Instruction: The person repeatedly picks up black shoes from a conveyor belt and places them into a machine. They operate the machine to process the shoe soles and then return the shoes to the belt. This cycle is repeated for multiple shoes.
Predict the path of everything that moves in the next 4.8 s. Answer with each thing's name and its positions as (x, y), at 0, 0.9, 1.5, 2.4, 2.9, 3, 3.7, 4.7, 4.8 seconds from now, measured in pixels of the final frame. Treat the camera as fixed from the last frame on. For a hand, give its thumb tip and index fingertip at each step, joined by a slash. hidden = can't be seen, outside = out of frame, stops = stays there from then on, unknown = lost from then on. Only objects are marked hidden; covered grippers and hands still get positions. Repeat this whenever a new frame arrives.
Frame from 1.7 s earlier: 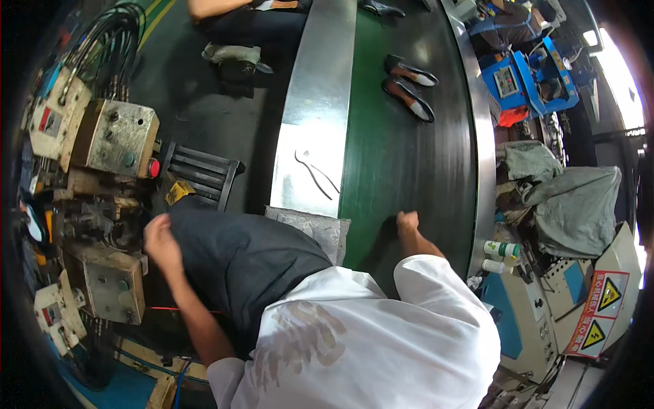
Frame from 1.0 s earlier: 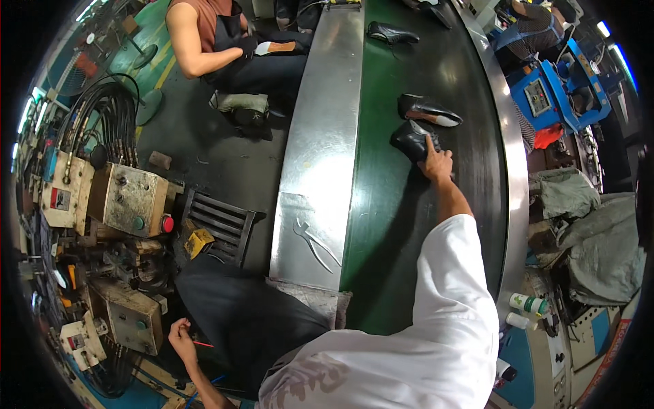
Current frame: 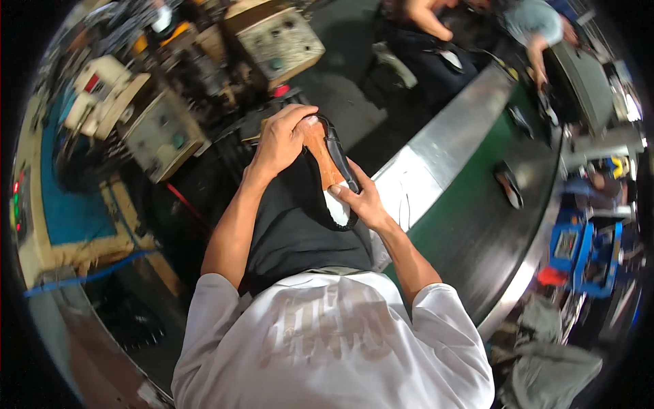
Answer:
black shoe with tan and white sole: (329, 170) (291, 164) (284, 93) (182, 45) (172, 32) (171, 32) (160, 22) stops
black shoe with tan and white sole: (161, 17) (161, 17) (177, 45) (147, 168) (185, 205) (186, 204) (163, 142) (172, 336) (202, 357)
left hand: (311, 119)/(314, 107) (263, 137)/(264, 134) (171, 45)/(181, 44) (141, 191)/(160, 167) (177, 217)/(199, 205) (179, 216)/(200, 205) (188, 170)/(173, 156) (201, 321)/(177, 339) (213, 344)/(202, 362)
right hand: (332, 188)/(343, 158) (310, 210)/(292, 185) (294, 140)/(284, 106) (186, 90)/(177, 60) (179, 77)/(171, 49) (178, 73)/(171, 47) (153, 37)/(152, 16) (251, 186)/(245, 179) (260, 182)/(255, 176)

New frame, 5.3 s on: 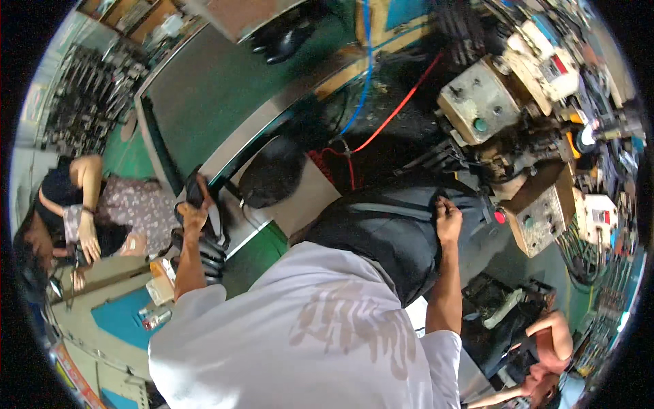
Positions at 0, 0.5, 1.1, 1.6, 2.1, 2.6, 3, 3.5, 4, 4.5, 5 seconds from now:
black shoe with tan and white sole: (587, 134) (587, 134) (587, 134) (587, 134) (587, 134) (587, 134) (587, 134) (587, 134) (560, 161) (529, 125) (405, 127)
black shoe with tan and white sole: outside outside outside outside outside (467, 355) (489, 252) (498, 247) (582, 249) (587, 160) (581, 157)
left hand: (204, 201)/(191, 196) (376, 126)/(381, 116) (432, 285)/(434, 288) (459, 254)/(460, 253) (459, 281)/(460, 282) (479, 308)/(491, 310) (492, 214)/(490, 211) (486, 207)/(484, 206) (561, 145)/(553, 143) (491, 96)/(500, 116) (370, 106)/(382, 135)
right hand: (439, 203)/(439, 199) (460, 225)/(462, 219) (335, 388)/(332, 398) (380, 398)/(390, 406) (365, 381)/(362, 398) (429, 327)/(429, 329) (435, 256)/(468, 250) (425, 260)/(449, 245) (495, 264)/(521, 255) (551, 169)/(570, 159) (541, 159)/(563, 151)

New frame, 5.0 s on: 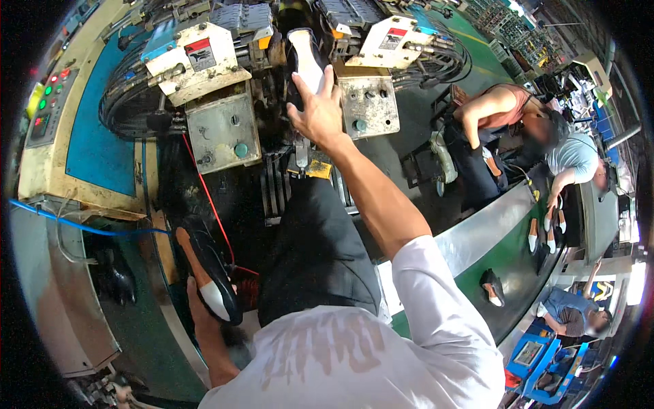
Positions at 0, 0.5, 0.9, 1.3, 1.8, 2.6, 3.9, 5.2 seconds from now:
black shoe with tan and white sole: (207, 271) (229, 236) (251, 203) (256, 174) (269, 217) (225, 394) hidden hidden
black shoe with tan and white sole: (306, 63) (296, 44) hidden hidden hidden hidden (369, 96) (369, 96)
black shoe with tan and white sole: (493, 287) (493, 287) (493, 287) (493, 287) (493, 287) (493, 287) (493, 287) (426, 290)
left hand: (187, 276)/(215, 270) (214, 253)/(223, 239) (237, 222)/(238, 209) (254, 211)/(240, 177) (275, 242)/(242, 203) (224, 386)/(217, 397) (372, 244)/(379, 234) (412, 248)/(423, 235)
right hand: (292, 109)/(296, 76) (280, 89)/(289, 54) (268, 54)/(275, 26) (273, 63)/(284, 34) (279, 217)/(271, 205) (305, 211)/(301, 207) (475, 315)/(490, 306) (418, 297)/(429, 290)

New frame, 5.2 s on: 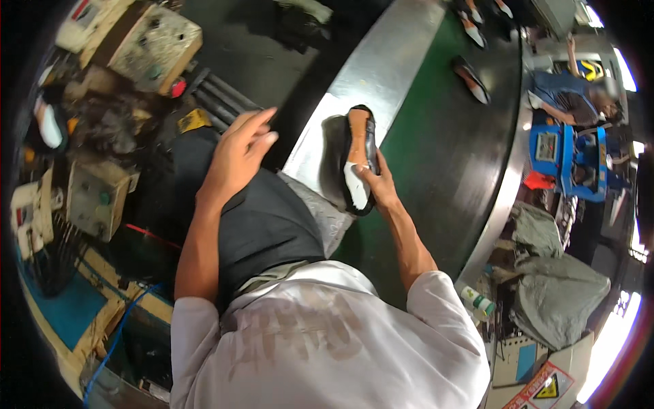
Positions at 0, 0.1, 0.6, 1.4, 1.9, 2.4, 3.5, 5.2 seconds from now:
black shoe with tan and white sole: (49, 123) (49, 123) (49, 123) (42, 153) (76, 244) (147, 285) (131, 231) (295, 371)
black shoe with tan and white sole: (359, 158) (311, 163) (187, 197) (129, 134) (52, 117) (63, 119) (43, 104) hidden
left hand: (272, 137)/(276, 110) (260, 128)/(262, 98) (158, 179)/(160, 177) (61, 126)/(70, 115) (98, 269)/(101, 233) (156, 296)/(153, 275) (133, 249)/(134, 227) (292, 376)/(300, 381)
right hand: (359, 169)/(374, 150) (317, 175)/(330, 143) (252, 217)/(214, 210) (201, 167)/(168, 136) (81, 134)/(54, 124) (83, 142)/(58, 131) unknown

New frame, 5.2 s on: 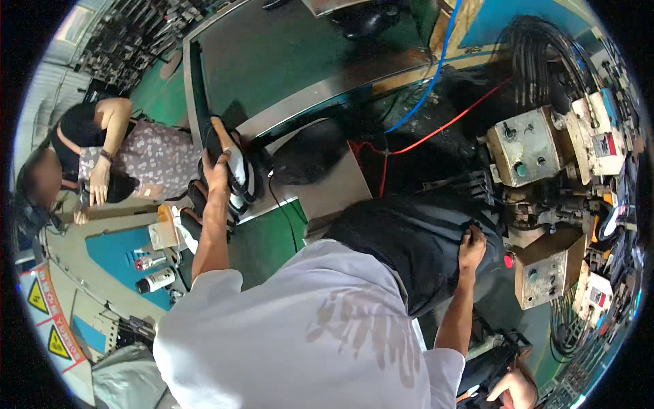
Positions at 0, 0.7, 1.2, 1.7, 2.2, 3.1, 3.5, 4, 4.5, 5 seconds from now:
black shoe with tan and white sole: (231, 158) (256, 177) (256, 177) (256, 177) (256, 177) (256, 177) (256, 177) (256, 177) (256, 177) hidden
black shoe with tan and white sole: hidden (610, 222) (610, 222) (610, 222) (610, 222) (581, 232) (537, 211) (284, 117) (224, 159) hidden
left hand: (228, 153)/(212, 147) (264, 101)/(264, 90) (561, 88)/(564, 70) (556, 95)/(563, 88) (554, 101)/(562, 92) (595, 222)/(586, 230) (534, 205)/(544, 180) (283, 109)/(268, 97) (222, 144)/(208, 143) (384, 108)/(393, 99)
right hand: (469, 231)/(472, 226) (460, 233)/(462, 229) (467, 255)/(471, 254) (470, 246)/(478, 246) (471, 246)/(478, 245) (471, 249)/(478, 249) (473, 256)/(479, 255) (476, 247)/(482, 243) (472, 242)/(478, 240) (462, 257)/(470, 253)

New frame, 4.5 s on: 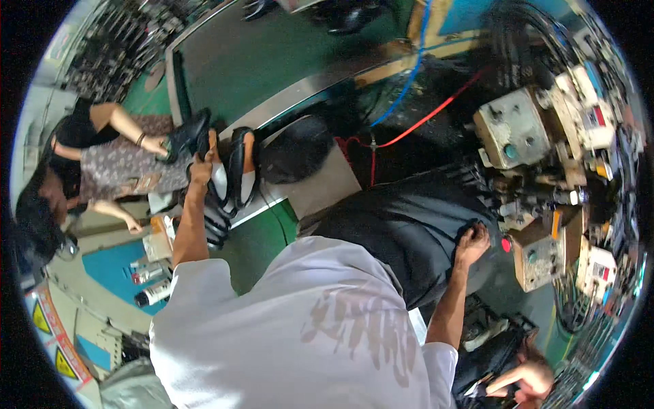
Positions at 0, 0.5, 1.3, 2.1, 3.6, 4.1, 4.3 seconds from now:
black shoe with tan and white sole: outside outside (368, 408) (358, 391) (502, 293) (486, 286) (488, 285)
left hand: (211, 154)/(198, 154) (368, 102)/(377, 92) (470, 264)/(472, 264) (466, 253)/(468, 250) (481, 297)/(517, 280) (497, 249)/(499, 248) (497, 248)/(499, 246)
right hand: (470, 228)/(476, 225) (461, 243)/(470, 238) (343, 400)/outside (356, 379)/(348, 392) (454, 272)/(490, 282) (425, 268)/(458, 264) (425, 268)/(457, 262)

